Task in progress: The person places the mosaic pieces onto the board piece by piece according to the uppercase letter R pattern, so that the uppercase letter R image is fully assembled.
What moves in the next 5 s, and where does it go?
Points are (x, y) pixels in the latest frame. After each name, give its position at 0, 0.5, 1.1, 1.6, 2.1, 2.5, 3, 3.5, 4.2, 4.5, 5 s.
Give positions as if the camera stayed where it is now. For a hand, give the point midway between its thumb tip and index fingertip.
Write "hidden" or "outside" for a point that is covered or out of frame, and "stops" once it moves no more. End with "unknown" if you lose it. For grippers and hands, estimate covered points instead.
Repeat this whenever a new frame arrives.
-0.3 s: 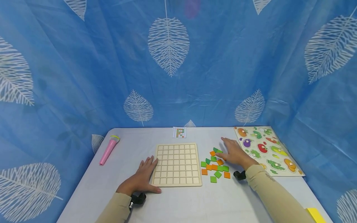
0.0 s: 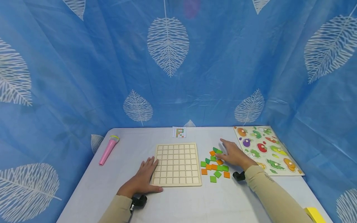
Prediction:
orange square mosaic tile: (212, 153) (212, 153) (212, 153) (212, 153) (209, 151) (203, 151) (189, 150) (178, 153) (171, 153) stops
right hand: (219, 148) (218, 149) (215, 152) (212, 154) (209, 152) (202, 151) (188, 151) (178, 153) (171, 153) stops

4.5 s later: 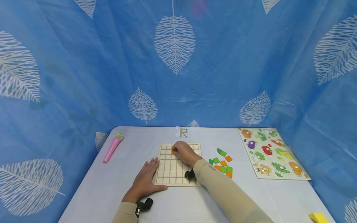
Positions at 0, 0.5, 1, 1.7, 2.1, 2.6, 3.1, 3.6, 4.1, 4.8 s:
right hand: (173, 152) (173, 152) (174, 151) (190, 147) (204, 144) (215, 144) (220, 144) (224, 145) (227, 146) (226, 149)

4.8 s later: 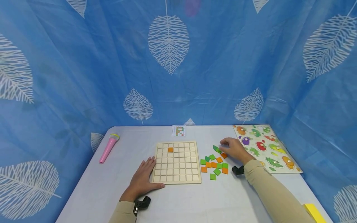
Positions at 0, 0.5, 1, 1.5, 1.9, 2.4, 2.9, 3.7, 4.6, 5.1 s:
green square mosaic tile: (219, 151) (219, 150) (219, 150) (218, 149) (217, 148) (213, 145) (208, 143) (195, 144) (179, 149) (175, 150)
right hand: (221, 146) (220, 149) (219, 150) (219, 150) (217, 148) (213, 145) (208, 143) (194, 144) (179, 149) (175, 150)

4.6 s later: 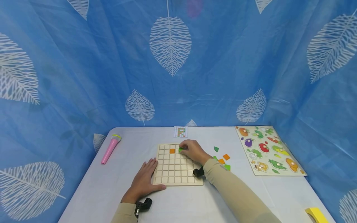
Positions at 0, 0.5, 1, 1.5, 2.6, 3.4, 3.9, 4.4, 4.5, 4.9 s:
right hand: (181, 150) (177, 152) (177, 151) (178, 152) (185, 150) (204, 147) (213, 147) (225, 147) (226, 147) (226, 149)

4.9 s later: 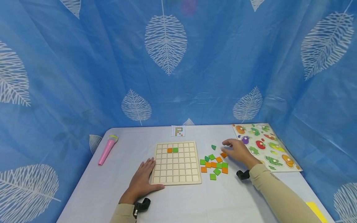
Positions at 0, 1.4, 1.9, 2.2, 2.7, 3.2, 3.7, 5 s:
orange square mosaic tile: (224, 155) (224, 155) (224, 155) (224, 154) (224, 155) (224, 154) (223, 152) (211, 150)
right hand: (224, 148) (223, 151) (222, 153) (222, 155) (223, 155) (223, 154) (222, 152) (210, 150)

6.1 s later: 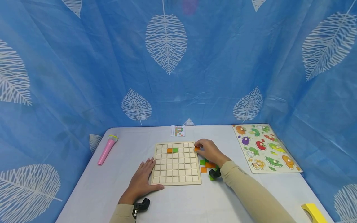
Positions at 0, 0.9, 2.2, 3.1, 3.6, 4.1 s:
orange square mosaic tile: (197, 149) (182, 149) stops
right hand: (196, 149) (181, 150) (183, 149) (193, 147) (204, 144) (212, 144)

